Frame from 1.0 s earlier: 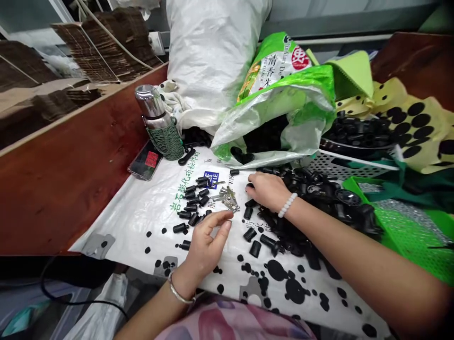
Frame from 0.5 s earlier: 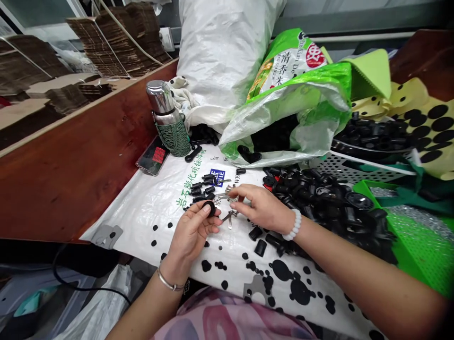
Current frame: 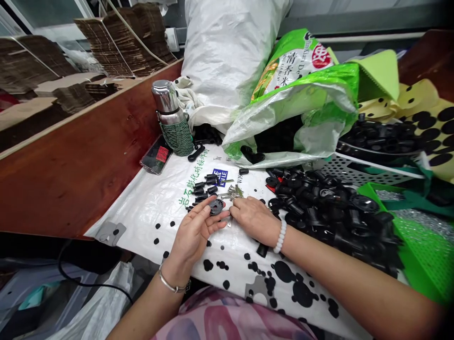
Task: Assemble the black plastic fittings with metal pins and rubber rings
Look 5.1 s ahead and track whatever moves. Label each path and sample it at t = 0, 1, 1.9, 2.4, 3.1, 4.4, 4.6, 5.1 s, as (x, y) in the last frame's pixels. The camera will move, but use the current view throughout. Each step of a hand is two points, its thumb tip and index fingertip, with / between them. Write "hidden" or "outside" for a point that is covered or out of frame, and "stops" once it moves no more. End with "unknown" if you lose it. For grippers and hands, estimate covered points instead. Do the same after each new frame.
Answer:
black round plastic cap: (216, 207) (227, 212) (235, 221) (237, 227) (241, 232) (244, 244) stops
left hand: (212, 206)/(216, 197) (227, 216)/(227, 202) (233, 221)/(237, 213) (236, 225)/(242, 225) (236, 234)/(237, 246) (238, 239)/(245, 245) (237, 241)/(245, 246) (240, 239)/(249, 244)
right hand: (235, 212)/(235, 218) (242, 214)/(237, 219) (243, 224)/(239, 225) (244, 228)/(242, 232) (245, 245)/(233, 223) (247, 263)/(240, 227) (248, 266)/(242, 230) (252, 265)/(241, 229)

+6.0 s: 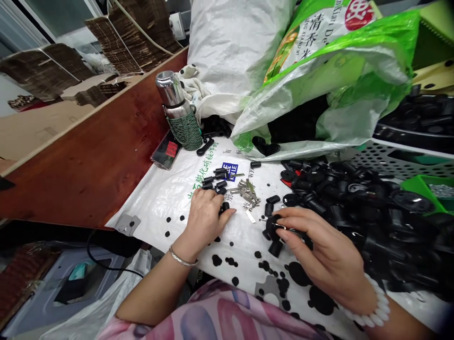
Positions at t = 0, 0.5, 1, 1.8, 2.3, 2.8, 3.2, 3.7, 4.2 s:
black round plastic cap: (273, 227) (283, 225) (296, 227) (287, 224) (278, 229) (267, 229) (271, 229) (275, 233) (279, 232)
black cylindrical plastic fitting: hidden hidden (257, 208) (273, 221) (268, 229) (257, 230) (261, 229) (268, 233) (272, 233)
left hand: (233, 209)/(226, 201) (240, 211)/(238, 208) (254, 196)/(264, 200) (273, 224)/(277, 212) (268, 225)/(268, 220) (263, 229)/(261, 224) (264, 231)/(264, 224) (265, 240)/(273, 232) (266, 240)/(278, 232)
right hand: (283, 232)/(278, 226) (292, 230)/(288, 224) (304, 235)/(307, 225) (298, 226)/(296, 221) (287, 241)/(279, 216) (272, 240)/(267, 219) (273, 239)/(267, 217) (275, 222)/(281, 249) (280, 222)/(290, 255)

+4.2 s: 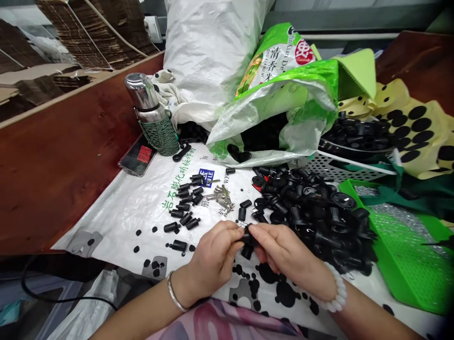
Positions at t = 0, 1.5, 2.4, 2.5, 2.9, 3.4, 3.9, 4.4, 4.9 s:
flat metal pin: hidden hidden (223, 222) (226, 220) (238, 230) (281, 202) (302, 188) (268, 211) (263, 216)
black round plastic cap: hidden hidden hidden hidden hidden hidden (253, 180) (250, 209) (254, 216)
left hand: (238, 245)/(248, 237) (207, 213)/(212, 203) (221, 230)/(226, 218) (221, 230)/(228, 221) (233, 235)/(239, 233) (257, 200)/(257, 196) (257, 188)/(258, 178) (254, 219)/(258, 201) (266, 229)/(268, 212)
right hand: (250, 226)/(259, 257) (273, 206)/(276, 191) (228, 222)/(226, 222) (232, 223)/(230, 223) (244, 232)/(234, 232) (297, 206)/(289, 204) (318, 193)/(313, 191) (277, 217)/(272, 211) (271, 221)/(262, 222)

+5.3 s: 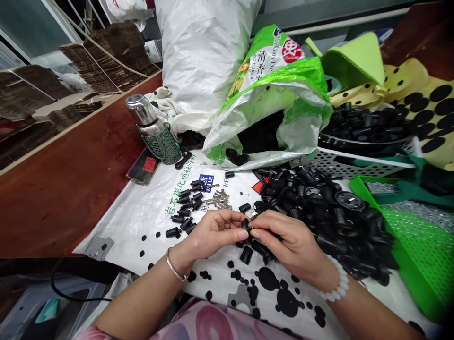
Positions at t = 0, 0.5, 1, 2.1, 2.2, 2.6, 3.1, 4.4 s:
black round plastic cap: (245, 226) (244, 229) (241, 230) (244, 241) (243, 242) (244, 241) (242, 231) (241, 235)
left hand: (250, 235)/(252, 223) (241, 232)/(256, 223) (240, 229)/(248, 231) (237, 235)/(249, 233) (235, 236)/(249, 234) (235, 238)/(247, 233) (231, 232)/(242, 231) (240, 235)/(241, 246)
right hand: (255, 231)/(249, 232) (249, 239)/(247, 223) (247, 244)/(241, 227) (243, 253)/(241, 227) (244, 254)/(240, 226) (241, 255)/(243, 226) (242, 243)/(242, 220) (248, 236)/(245, 235)

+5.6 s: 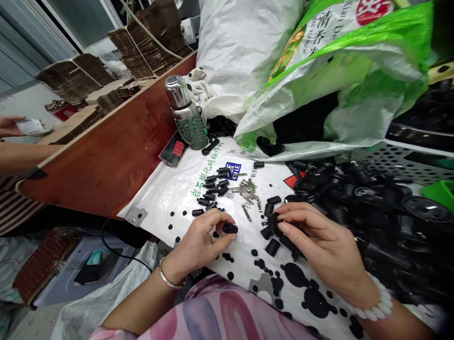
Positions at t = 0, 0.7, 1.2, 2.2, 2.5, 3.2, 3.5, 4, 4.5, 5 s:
black round plastic cap: (275, 225) (269, 236) (269, 239) (270, 233) (270, 231) (274, 233) (273, 233) (275, 232) (273, 230) (268, 223)
black cylindrical plastic fitting: (230, 229) (252, 234) (255, 237) (259, 234) (259, 232) (264, 233) (262, 232) (265, 233) (266, 231) (259, 217)
left hand: (232, 233)/(233, 224) (261, 242)/(261, 235) (262, 248)/(268, 241) (262, 240)/(269, 236) (265, 240)/(270, 237) (269, 240)/(273, 238) (266, 239)/(272, 232) (268, 240)/(272, 234) (268, 239)/(274, 231) (265, 228)/(264, 232)
right hand: (282, 225)/(280, 223) (277, 234)/(272, 231) (276, 239)/(268, 235) (267, 236)/(271, 241) (270, 234)/(262, 222) (269, 242)/(267, 224) (269, 243)/(263, 218) (273, 241)/(265, 214) (272, 232)/(268, 228) (280, 227)/(270, 207)

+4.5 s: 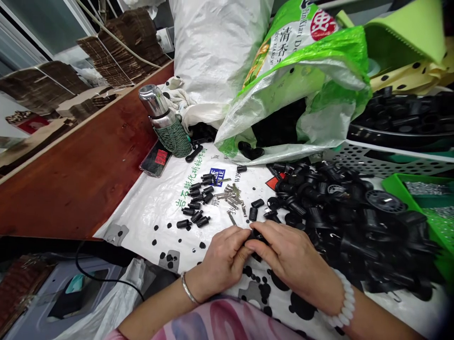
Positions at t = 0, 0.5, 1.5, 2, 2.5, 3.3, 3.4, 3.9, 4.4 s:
black cylindrical plastic fitting: (249, 238) (241, 225) (240, 243) (241, 236) hidden hidden hidden hidden hidden
left hand: (251, 246)/(257, 237) (247, 236)/(247, 239) (245, 247)/(245, 259) (245, 241)/(247, 244) (246, 232)/(249, 217) (182, 215)/(188, 211) (180, 219)/(184, 211) (201, 226)/(187, 199) (193, 223)/(182, 200)
right hand: (253, 239)/(251, 234) (261, 233)/(251, 213) (253, 253)/(239, 228) (253, 240)/(241, 223) (276, 226)/(271, 211) (281, 212)/(275, 198) (280, 214)/(274, 199) (273, 213)/(266, 201) (292, 149)/(287, 146)

